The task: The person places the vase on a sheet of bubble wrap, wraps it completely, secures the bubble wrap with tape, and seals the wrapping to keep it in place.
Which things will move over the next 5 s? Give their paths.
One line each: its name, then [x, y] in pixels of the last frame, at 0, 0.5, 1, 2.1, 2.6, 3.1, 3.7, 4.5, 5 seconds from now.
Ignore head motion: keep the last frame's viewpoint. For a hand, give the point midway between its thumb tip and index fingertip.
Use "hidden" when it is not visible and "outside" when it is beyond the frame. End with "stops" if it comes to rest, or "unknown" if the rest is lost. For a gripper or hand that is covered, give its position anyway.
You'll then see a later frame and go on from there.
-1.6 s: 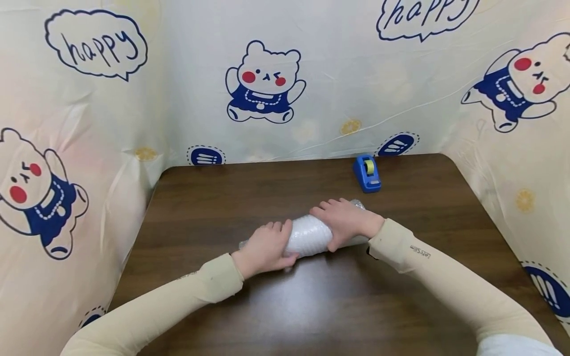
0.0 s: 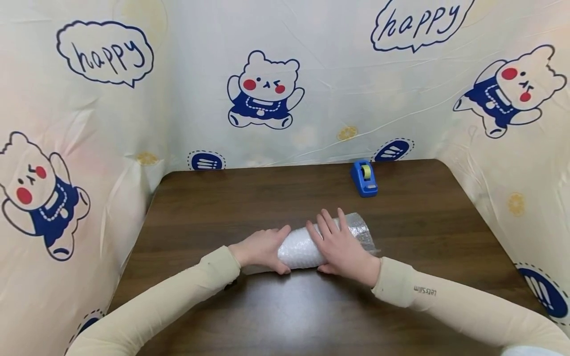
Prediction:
bubble-wrapped white vase: [308, 246] [310, 250] [310, 246] [305, 234] [305, 229] [307, 234] [311, 250] [309, 236] [305, 232]
left hand: [280, 256] [282, 261] [282, 252] [286, 240] [281, 236] [283, 241] [288, 253] [287, 240] [285, 233]
right hand: [305, 248] [307, 250] [307, 250] [301, 234] [300, 227] [302, 239] [304, 251] [305, 234] [305, 234]

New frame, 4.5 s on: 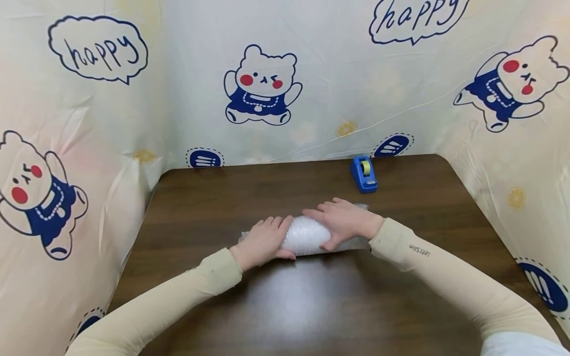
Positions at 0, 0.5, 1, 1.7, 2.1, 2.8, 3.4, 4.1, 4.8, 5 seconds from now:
right hand: [304, 231] [304, 231] [302, 230] [309, 214] [364, 175] [361, 178] [362, 176] [363, 180] [365, 183] [366, 187]

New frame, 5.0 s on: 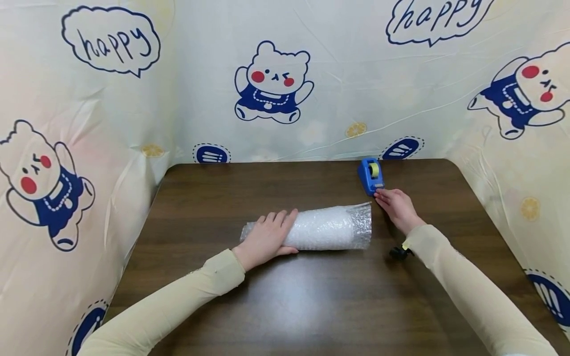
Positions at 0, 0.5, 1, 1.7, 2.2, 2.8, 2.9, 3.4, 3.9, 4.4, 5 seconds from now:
right hand: [375, 190] [383, 202] [385, 192] [375, 181] [373, 183] [371, 190] [370, 191] [370, 192] stops

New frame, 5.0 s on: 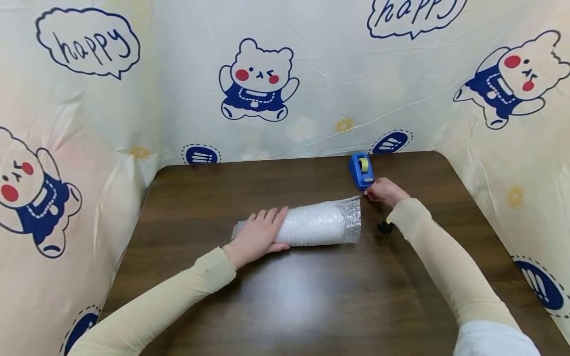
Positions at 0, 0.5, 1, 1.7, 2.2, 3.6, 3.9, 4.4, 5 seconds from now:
strip of clear tape: [366, 188] [367, 183] [346, 164] [289, 190] [284, 201] [293, 223] hidden hidden hidden
right hand: [359, 190] [360, 186] [341, 166] [284, 186] [281, 202] [292, 243] [293, 244] [302, 246] [295, 232]

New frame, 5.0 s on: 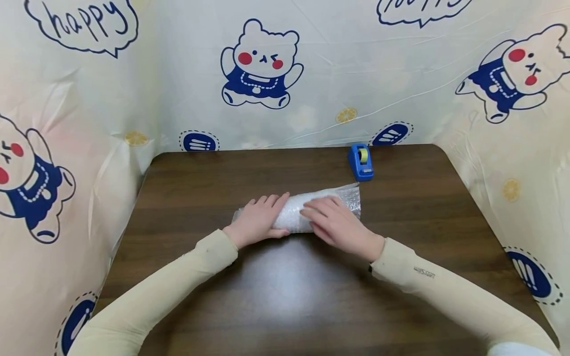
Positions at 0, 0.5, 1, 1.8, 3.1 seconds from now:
left hand: [280, 213] [281, 212] [268, 221] [256, 225] [261, 223]
right hand: [297, 222] [287, 216] stops

